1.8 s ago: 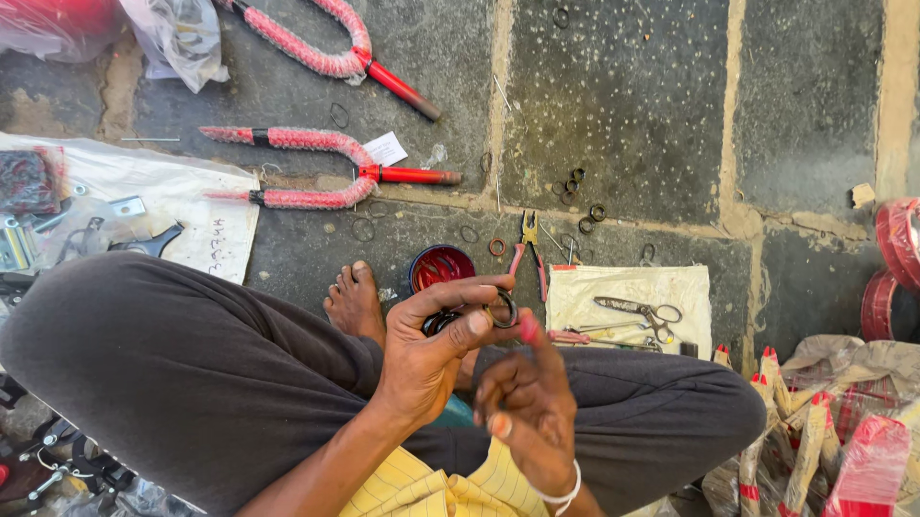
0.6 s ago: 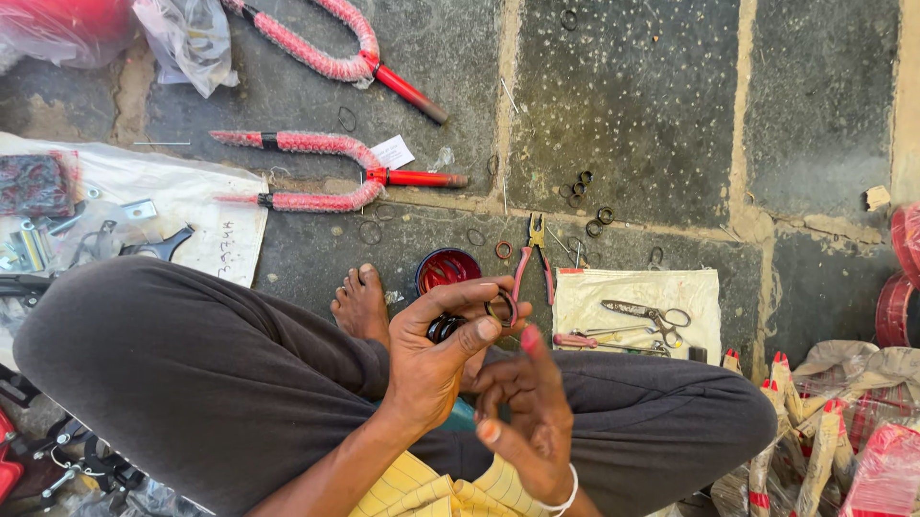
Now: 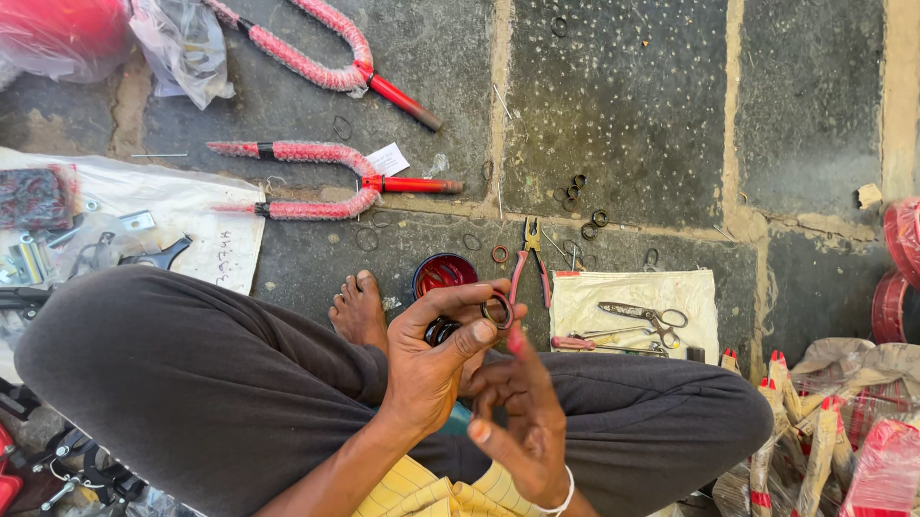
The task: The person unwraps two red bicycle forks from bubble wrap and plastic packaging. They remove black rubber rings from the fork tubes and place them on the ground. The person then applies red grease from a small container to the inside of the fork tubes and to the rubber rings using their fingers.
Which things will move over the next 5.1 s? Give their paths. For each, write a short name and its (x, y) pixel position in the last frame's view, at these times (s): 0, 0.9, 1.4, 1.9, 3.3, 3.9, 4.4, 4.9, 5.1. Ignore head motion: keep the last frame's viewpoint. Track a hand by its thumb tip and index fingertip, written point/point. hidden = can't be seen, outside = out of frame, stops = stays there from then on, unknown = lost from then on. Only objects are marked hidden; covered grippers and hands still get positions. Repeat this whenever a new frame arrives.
small black ring: (496, 310) (494, 309) (499, 307) (491, 310) (533, 200) (486, 219) stops
small black ring: (444, 330) (444, 328) (449, 326) (439, 331) hidden (387, 227) (418, 228) (436, 256) (460, 269)
small black ring: (436, 333) (435, 331) (440, 331) (430, 336) hidden (377, 267) (385, 272) (393, 276) (433, 299)
left hand: (488, 328)/(490, 292) (489, 325)/(489, 293) (487, 329)/(488, 294) (482, 324)/(488, 302) (425, 274)/(437, 259) (385, 236)/(404, 233) (408, 242)/(414, 234) (411, 248)/(422, 241) (435, 258)/(445, 267)
right hand: (480, 414)/(524, 322) (474, 394)/(522, 320) (478, 388)/(524, 316) (476, 398)/(522, 315) (524, 214)/(537, 155) (480, 275)/(468, 246) (443, 299)/(445, 285) (500, 302)/(502, 261) (540, 329)/(552, 267)

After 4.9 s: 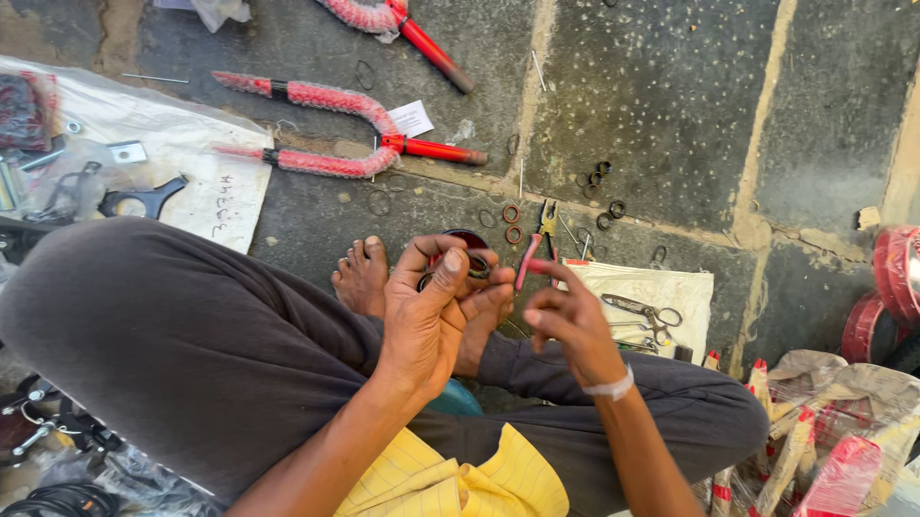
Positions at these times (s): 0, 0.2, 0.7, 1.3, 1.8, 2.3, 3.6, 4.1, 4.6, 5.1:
small black ring: (476, 267) (499, 283) (513, 291) (531, 310) (532, 313) (533, 317) (543, 324) stops
small black ring: (427, 283) (465, 311) (467, 315) (470, 320) (471, 323) (476, 328) (481, 335) stops
left hand: (451, 256)/(462, 248) (474, 268)/(482, 278) (489, 292)/(510, 268) (509, 313)/(525, 290) (512, 321)/(520, 296) (517, 332)/(523, 299) (521, 341)/(529, 309) stops
right hand: (527, 316)/(533, 269) (577, 361)/(595, 293) (637, 393)/(562, 321) (567, 433)/(534, 334) (569, 430)/(548, 331) (556, 430)/(548, 334) (521, 422)/(554, 333) (497, 412)/(548, 337) (507, 417)/(552, 333) (512, 424)/(548, 335)

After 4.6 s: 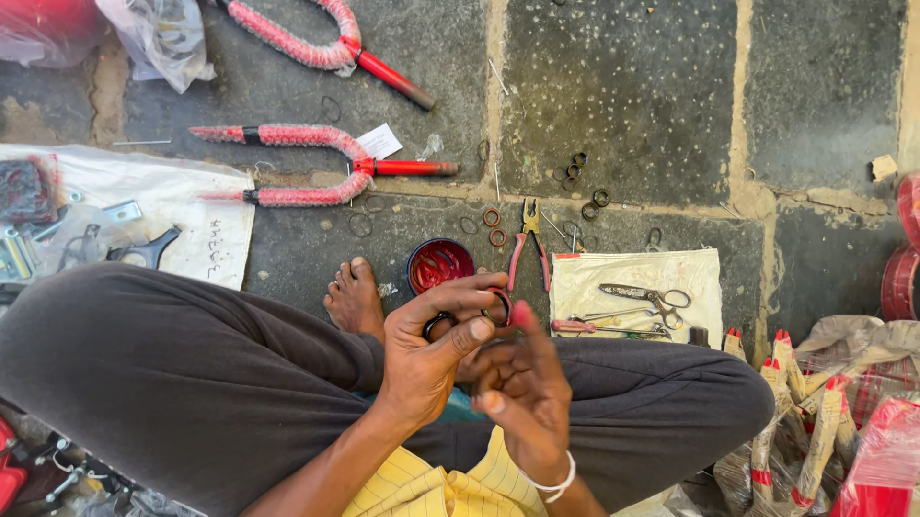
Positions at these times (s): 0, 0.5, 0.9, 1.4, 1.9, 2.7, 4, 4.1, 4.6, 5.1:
small black ring: (496, 309) (492, 309) (500, 310) (496, 310) (497, 315) (512, 325) (472, 221) stops
small black ring: (438, 326) (440, 330) (446, 328) (442, 328) (441, 336) (455, 332) (406, 235) (400, 235) hidden hidden
left hand: (483, 330)/(485, 303) (484, 331)/(486, 301) (490, 332)/(490, 302) (487, 328)/(487, 294) (486, 331)/(490, 308) (487, 328)/(493, 275) (382, 238)/(396, 224) (375, 236)/(391, 224) (384, 187)/(396, 222) (349, 262)/(362, 275)
right hand: (481, 405)/(518, 319) (486, 411)/(514, 321) (486, 389)/(531, 320) (481, 389)/(523, 321) (482, 401)/(527, 326) (518, 357)/(501, 256) (455, 311)/(445, 266) (450, 312)/(441, 272) (500, 308)/(482, 267) (504, 327)/(489, 283)

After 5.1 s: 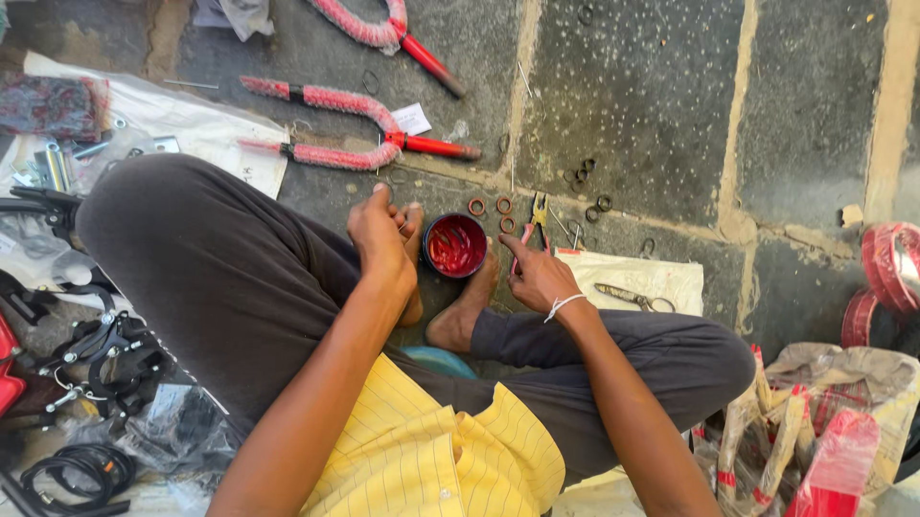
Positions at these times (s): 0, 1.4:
left hand: (384, 179)/(393, 195) (409, 107)/(415, 82)
right hand: (514, 272)/(507, 229) (457, 251)/(449, 222)

